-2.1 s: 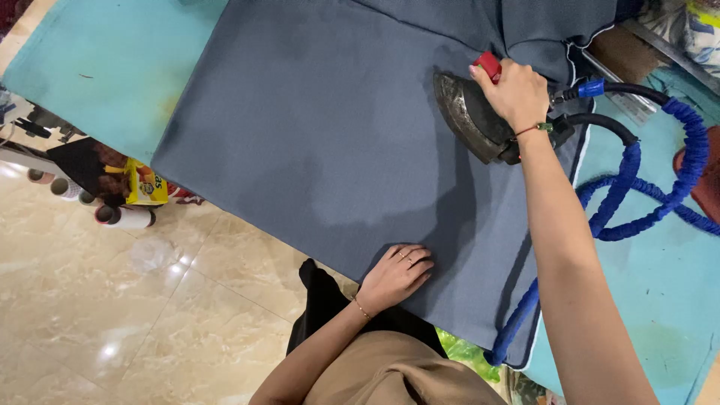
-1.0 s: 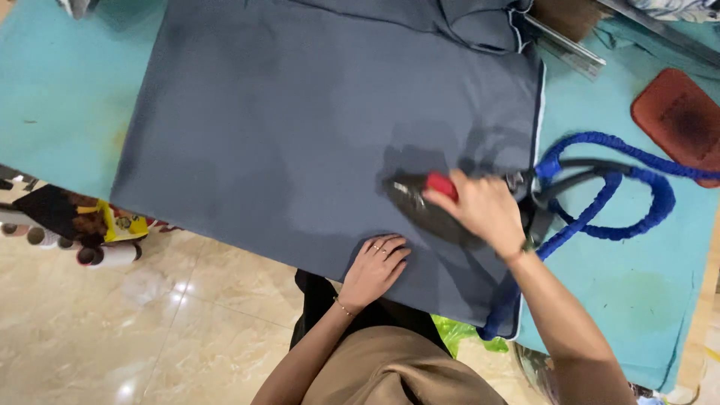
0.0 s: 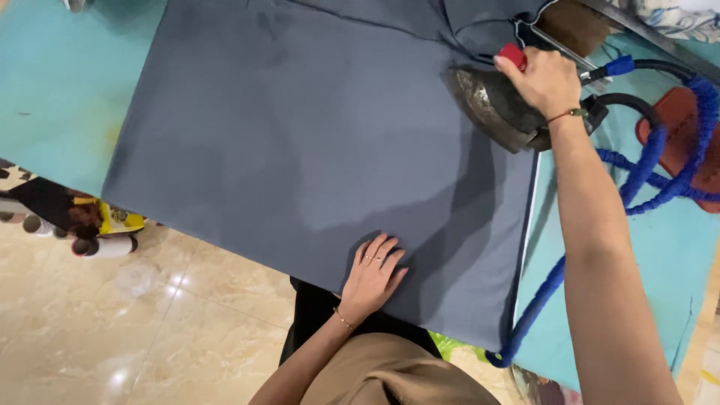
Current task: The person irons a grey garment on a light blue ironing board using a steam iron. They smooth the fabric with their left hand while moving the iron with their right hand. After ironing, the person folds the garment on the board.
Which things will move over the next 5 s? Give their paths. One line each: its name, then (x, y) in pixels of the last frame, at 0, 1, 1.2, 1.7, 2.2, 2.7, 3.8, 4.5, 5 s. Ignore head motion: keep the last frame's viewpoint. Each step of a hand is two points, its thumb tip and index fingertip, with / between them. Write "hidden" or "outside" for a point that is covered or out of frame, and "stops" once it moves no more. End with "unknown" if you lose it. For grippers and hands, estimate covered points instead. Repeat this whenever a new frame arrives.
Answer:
steam iron with red handle and blue hoses: (509, 105) (400, 192) (365, 157) (341, 88) (353, 82) (286, 186) (280, 72) (277, 90) (238, 196)
left hand: (404, 271)/(401, 251) (369, 254)/(362, 237) (319, 241)/(300, 227) (270, 248)/(240, 235) (176, 218)/(149, 206) (121, 181)/(96, 168) (112, 180)/(90, 167) (116, 180)/(93, 170) (118, 181)/(98, 172)
right hand: (495, 62)/(525, 68) (375, 182)/(403, 165) (335, 139)/(363, 127) (303, 48)/(338, 47) (325, 36)/(360, 41) (264, 179)/(298, 167) (245, 29)/(287, 31) (248, 54)/(288, 58) (214, 190)/(245, 172)

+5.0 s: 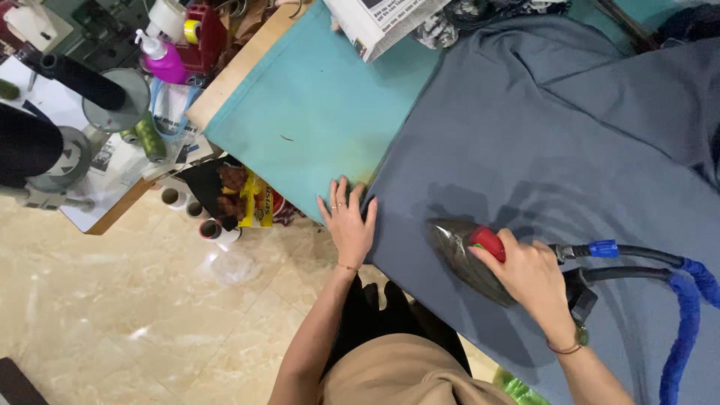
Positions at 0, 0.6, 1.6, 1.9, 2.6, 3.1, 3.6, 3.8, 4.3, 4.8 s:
steam iron with red handle and blue hoses: (493, 262) (518, 162) (525, 171) (512, 201) (506, 171) (479, 233) (414, 228) (404, 221) (403, 240) (445, 167)
left hand: (374, 199)/(359, 185) (371, 200)/(358, 187) (374, 202)/(360, 189) (373, 205)/(358, 190) (398, 231)/(380, 202) (376, 224)/(366, 208) (326, 234)/(314, 223) (325, 236)/(315, 225) (321, 233)/(317, 227) (330, 239)/(318, 225)
right hand: (474, 248)/(505, 242) (508, 123)/(537, 132) (517, 132)/(548, 144) (503, 166)/(534, 170) (496, 133)/(521, 143) (458, 213)/(489, 209) (384, 208)/(414, 204) (376, 202)/(407, 200) (376, 229)/(404, 221) (426, 130)/(457, 136)

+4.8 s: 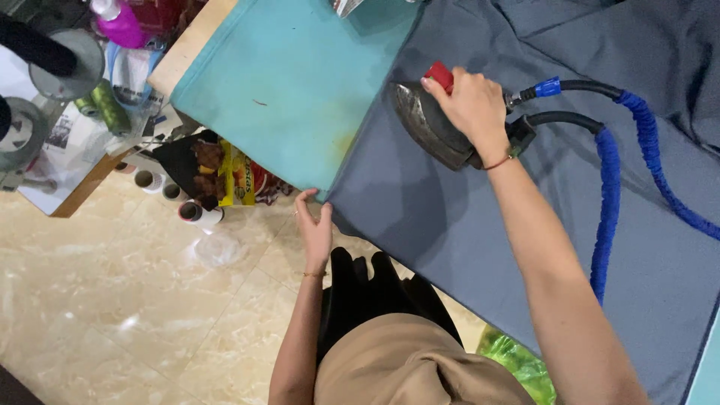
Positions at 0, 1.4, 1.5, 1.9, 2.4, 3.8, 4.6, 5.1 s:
steam iron with red handle and blue hoses: (443, 121) (427, 132) (414, 151) (403, 131) (423, 85) (547, 171) (516, 289) (564, 249)
left hand: (330, 204)/(317, 191) (342, 190)/(336, 180) (341, 189)/(334, 179) (310, 173)/(296, 157) (306, 169)/(298, 152) (436, 263)/(433, 228) (445, 257)/(431, 220) (462, 269)/(458, 231)
right hand: (423, 82)/(454, 89) (398, 103)/(435, 103) (384, 130)/(421, 127) (375, 105)/(408, 108) (405, 40)/(436, 49) (542, 130)/(569, 142) (486, 275)/(519, 271) (552, 224)/(582, 232)

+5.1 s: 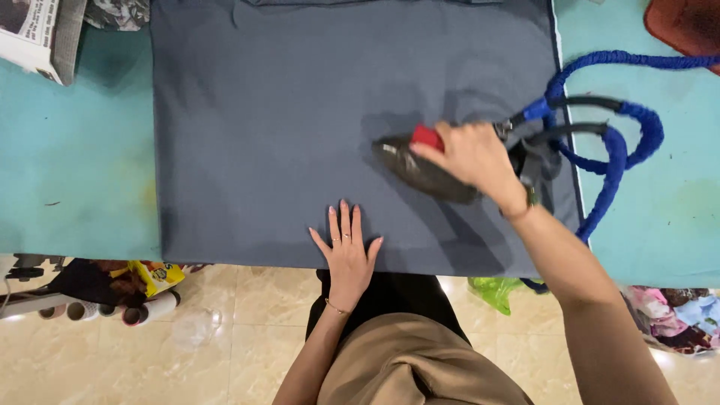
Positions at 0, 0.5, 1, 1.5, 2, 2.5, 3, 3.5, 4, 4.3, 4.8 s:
steam iron with red handle and blue hoses: (441, 165) (432, 130) (414, 81) (427, 107) (388, 183) (280, 114) (254, 78) (260, 66) (283, 72) (274, 122) (247, 97)
left hand: (380, 237)/(355, 208) (382, 233)/(354, 205) (381, 231)/(352, 205) (348, 230)/(317, 214) (270, 222)/(248, 213) (231, 205)/(215, 202) (222, 207)/(207, 202) (217, 206)/(204, 202) stops
right hand: (416, 152)/(446, 140) (399, 108)/(433, 97) (387, 46)/(416, 44) (398, 82)/(427, 71) (365, 181)/(390, 161) (244, 85)/(283, 82) (219, 30)/(256, 35) (218, 16)/(257, 25) (249, 27)/(285, 32) (243, 96)/(283, 92) (209, 58)/(249, 61)

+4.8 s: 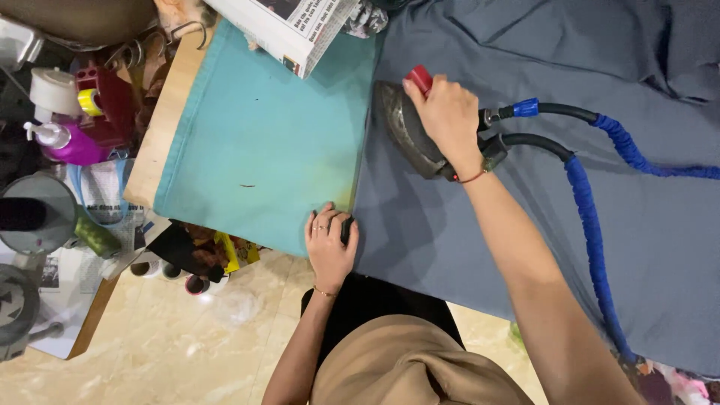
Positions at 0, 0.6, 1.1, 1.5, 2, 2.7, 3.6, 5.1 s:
steam iron with red handle and blue hoses: (420, 127) (428, 116) (420, 156) (409, 220) (425, 130) (444, 99) (538, 204) (577, 248)
left hand: (353, 222)/(346, 216) (352, 222)/(345, 217) (350, 222)/(344, 216) (348, 221)/(340, 212) (346, 224)/(338, 211) (342, 220)/(336, 212) (460, 249)/(456, 237) (507, 274)/(509, 254)
right hand: (405, 84)/(434, 94) (416, 69)/(446, 80) (405, 119)/(435, 128) (385, 209)/(415, 204) (409, 87)/(441, 97) (429, 50)/(457, 59) (516, 187)/(542, 184) (553, 236)/(581, 229)

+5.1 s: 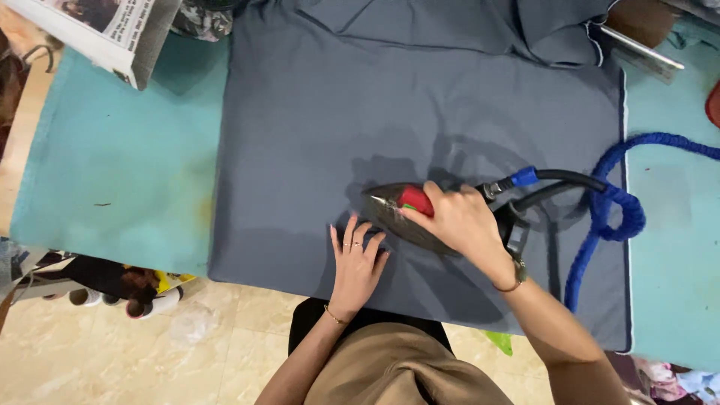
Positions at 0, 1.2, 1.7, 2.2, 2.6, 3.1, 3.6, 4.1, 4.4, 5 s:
steam iron with red handle and blue hoses: (430, 217) (469, 217) (515, 190) (515, 185) (514, 254) (587, 229) (573, 167) (579, 113) (572, 143) (529, 225)
left hand: (386, 254)/(382, 234) (395, 250)/(390, 229) (400, 254)/(390, 227) (399, 252)/(386, 218) (398, 249)/(387, 217) (414, 256)/(403, 224) (450, 258)/(438, 225) (447, 252)/(432, 221) stops
right hand: (403, 209)/(433, 198) (446, 195)/(478, 198) (505, 158)/(536, 167) (508, 147)/(535, 162) (500, 228)/(531, 239) (597, 190)/(622, 213) (585, 120)/(606, 143) (591, 58)/(616, 76) (578, 94)/(603, 110) (514, 206)/(546, 209)

